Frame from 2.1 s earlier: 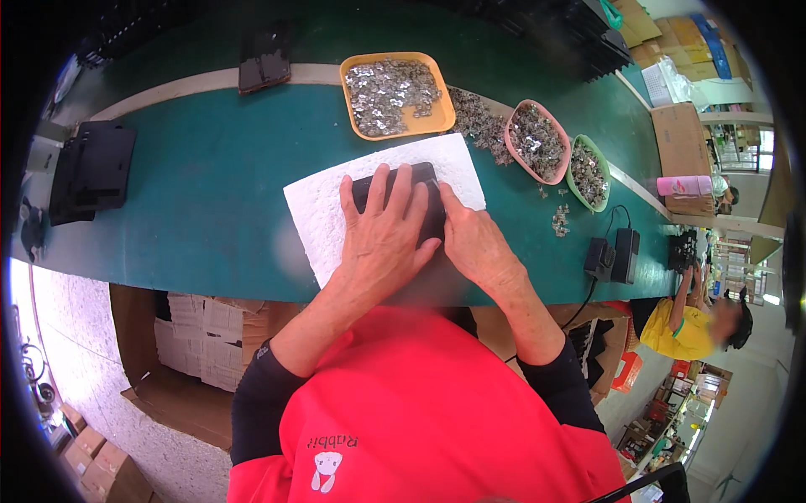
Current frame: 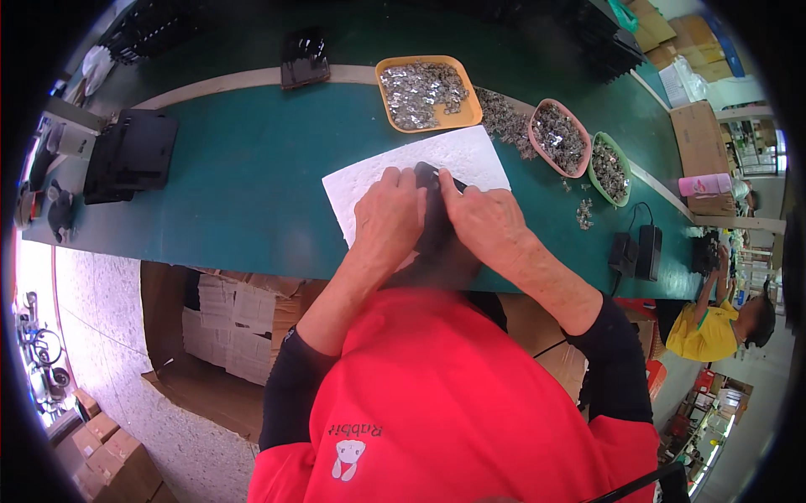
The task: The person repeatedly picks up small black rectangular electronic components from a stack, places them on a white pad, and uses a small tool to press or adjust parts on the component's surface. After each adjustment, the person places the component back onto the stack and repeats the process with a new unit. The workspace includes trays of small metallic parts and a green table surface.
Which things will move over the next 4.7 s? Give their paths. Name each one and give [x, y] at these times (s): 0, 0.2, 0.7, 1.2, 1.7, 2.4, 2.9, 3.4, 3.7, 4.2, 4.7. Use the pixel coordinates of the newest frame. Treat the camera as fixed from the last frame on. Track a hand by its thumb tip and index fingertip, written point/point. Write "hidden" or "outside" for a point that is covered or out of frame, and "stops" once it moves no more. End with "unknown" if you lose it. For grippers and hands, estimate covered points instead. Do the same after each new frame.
small wooden-handled screwdriver: [441, 176] [433, 178] [432, 182] [433, 184] hidden hidden hidden hidden hidden hidden [503, 176]
small metal spring clip: hidden hidden hidden hidden hidden hidden hidden hidden hidden [497, 144] [470, 185]
left hand: [424, 190]/[411, 182] [423, 202]/[405, 177] [424, 206]/[401, 172] [427, 206]/[405, 176] [426, 203]/[413, 178] [422, 203]/[402, 174] [421, 202]/[400, 175] [419, 194]/[417, 161] [430, 188]/[437, 161] [431, 189]/[432, 168] [449, 194]/[447, 174]
right hand: [465, 206]/[445, 172] [464, 208]/[441, 175] [458, 216]/[440, 182] [450, 213]/[442, 182] [438, 198]/[438, 192] [453, 198]/[441, 190] [444, 202]/[431, 179] [493, 126]/[494, 127] [504, 136]/[502, 137] [501, 144]/[499, 143] [477, 183]/[476, 182]

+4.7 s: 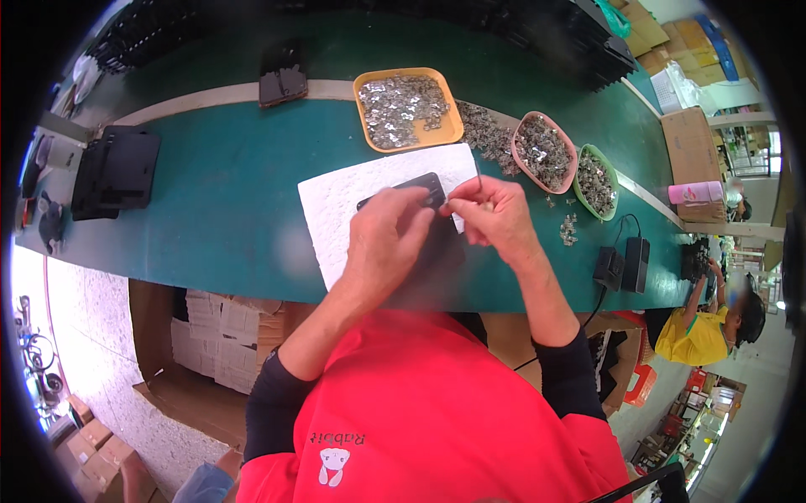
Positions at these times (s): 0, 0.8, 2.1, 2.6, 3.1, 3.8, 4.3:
black plastic casing: [418, 239] [411, 233] [398, 248] [396, 259] [394, 260] [394, 261] [389, 265]
small wooden-handled screwdriver: [480, 195] [442, 224] [446, 207] [435, 233] [429, 235] [427, 234] [438, 234]
small metal spring clip: [446, 205] [413, 224] [365, 214] [372, 220] [371, 223] [375, 223] hidden
left hand: [423, 216]/[422, 195] [405, 229]/[407, 222] [358, 212]/[356, 219] [367, 213]/[364, 223] [363, 218]/[356, 229] [372, 216]/[361, 225] [373, 221]/[371, 213]
right hand: [452, 203]/[452, 201] [418, 226]/[418, 223] [419, 222]/[427, 209] [415, 238]/[421, 215] [410, 237]/[415, 211] [410, 237]/[414, 214] [413, 244]/[414, 224]

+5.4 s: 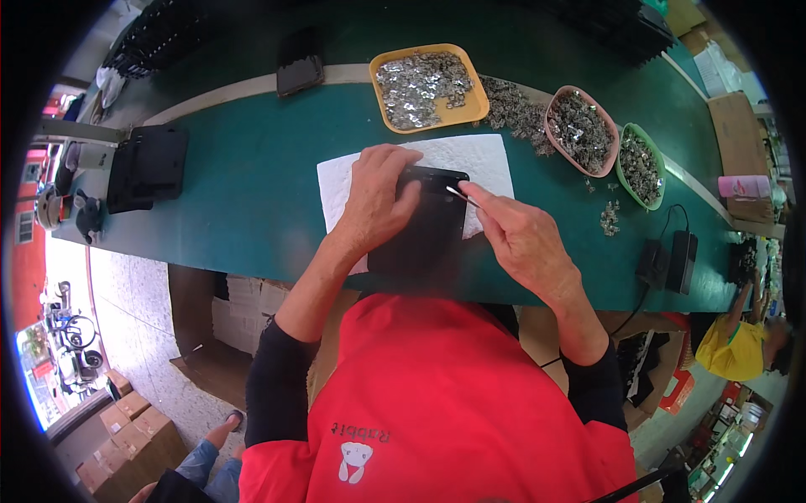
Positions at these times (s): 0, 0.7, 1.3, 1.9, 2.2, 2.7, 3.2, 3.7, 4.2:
black plastic casing: [422, 226] [424, 228] [421, 230] [422, 230] [419, 227] [410, 228] [402, 219] [411, 226] [411, 226]
small wooden-handled screwdriver: [466, 197] [444, 183] [436, 180] [448, 181] [463, 179] [433, 174] [430, 167] [463, 135] [493, 160]
small shiny metal plate: hidden hidden hidden hidden hidden hidden [397, 99] [452, 135] hidden
left hand: [414, 183]/[418, 161] [418, 188]/[421, 166] [418, 190]/[422, 166] [417, 181]/[420, 162] [415, 157]/[418, 141] [414, 125]/[417, 120] [399, 99]/[396, 98] [442, 144]/[452, 137] [470, 166]/[468, 163]
right hand: [486, 215]/[468, 190] [474, 207]/[455, 182] [471, 205]/[444, 177] [464, 196]/[455, 171] [459, 196]/[462, 175] [436, 194]/[448, 183] [431, 188]/[445, 183] [458, 149]/[450, 150] [484, 178]/[485, 181]

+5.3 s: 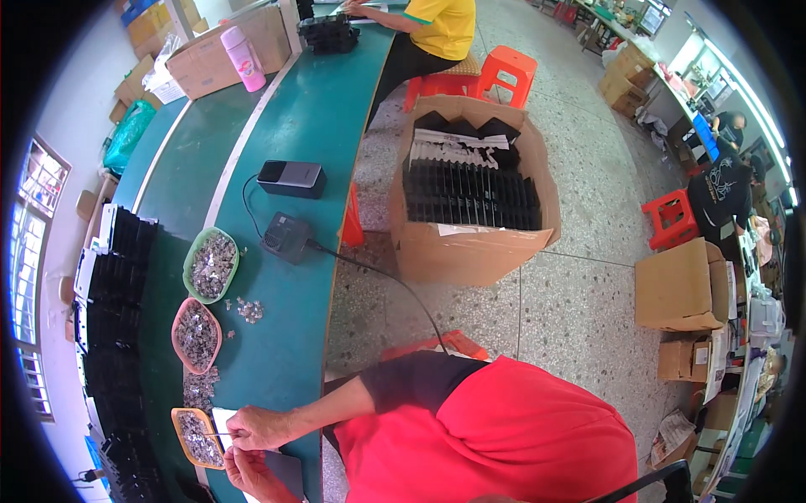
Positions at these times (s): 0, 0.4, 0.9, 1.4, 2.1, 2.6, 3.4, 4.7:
black plastic casing: [282, 475] [282, 475] [273, 470] [267, 483] outside outside [264, 491] [265, 486]
small wooden-handled screwdriver: [224, 434] [233, 430] [244, 426] [236, 434] [251, 462] [252, 459] [249, 441] [252, 459]
small shiny metal plate: hidden hidden [265, 492] [263, 490] [262, 470] [270, 488] [262, 489] hidden
left hand: [230, 453]/[232, 448] [241, 459]/[248, 461] [260, 496]/[265, 493] [260, 494]/[264, 490] [269, 482]/[262, 483] [270, 494]/[277, 488] [262, 492]/[266, 489] [267, 490]/[273, 494]
right hand: [238, 448]/[243, 443] [248, 427]/[248, 427] [250, 435]/[248, 424] [248, 448]/[243, 438] [258, 458]/[262, 464] [261, 469]/[262, 464] [257, 458]/[251, 445] [259, 470]/[245, 458]

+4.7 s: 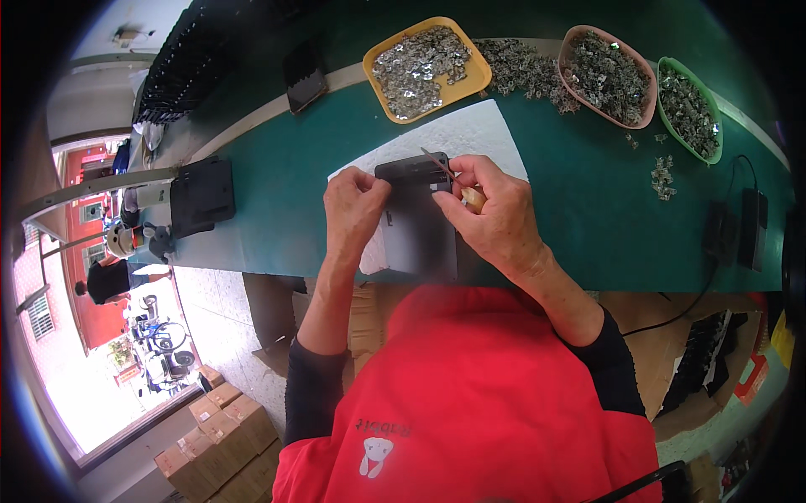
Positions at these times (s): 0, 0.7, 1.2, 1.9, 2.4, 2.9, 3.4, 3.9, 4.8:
black plastic casing: [419, 216] [427, 217] [422, 217] [419, 216] [412, 221] [407, 222] [389, 235] [418, 232] [354, 204]
small wooden-handled screwdriver: [458, 184] [486, 177] hidden hidden [420, 184] [418, 182] hidden hidden [513, 131]
left hand: [379, 184]/[373, 190] [395, 182]/[389, 167] [388, 182]/[391, 164] [392, 184]/[393, 167] [390, 183]/[397, 170] [395, 183]/[401, 166] [405, 184]/[408, 168] [398, 170]/[396, 163] [419, 230]/[427, 214]
right hand: [441, 197]/[454, 169] [477, 188]/[482, 169] [441, 191]/[438, 188] [432, 192]/[431, 187] [442, 193]/[446, 192] [443, 190]/[440, 186] [423, 200]/[430, 200] [430, 185]/[434, 183] [511, 136]/[507, 140]

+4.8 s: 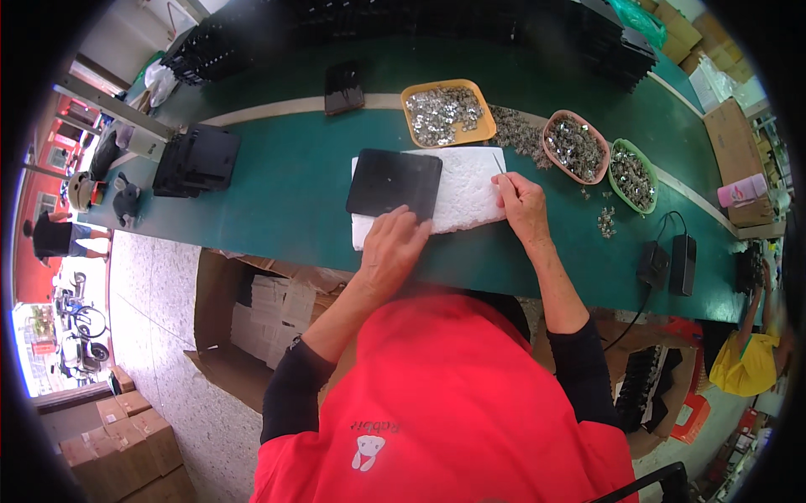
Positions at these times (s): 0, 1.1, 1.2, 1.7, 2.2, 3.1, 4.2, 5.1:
black plastic casing: [394, 184] [396, 184] [396, 184] [397, 185] [394, 183] [395, 185] [396, 185] [379, 156]
small wooden-handled screwdriver: [502, 176] [434, 220] [433, 220] [431, 226] [482, 194] [446, 201] [448, 150] hidden
left hand: [416, 235]/[429, 220] [413, 221]/[417, 207] [414, 220]/[418, 209] [412, 226]/[418, 213] [430, 223]/[427, 201] [433, 224]/[429, 205] [436, 213]/[432, 188] [377, 191]/[377, 161]
right hand: [501, 179]/[495, 183] [443, 225]/[445, 230] [443, 227]/[445, 232] [442, 243]/[440, 233] [467, 191]/[457, 191] [430, 198]/[432, 184] [433, 160]/[441, 161] [466, 171]/[456, 166]

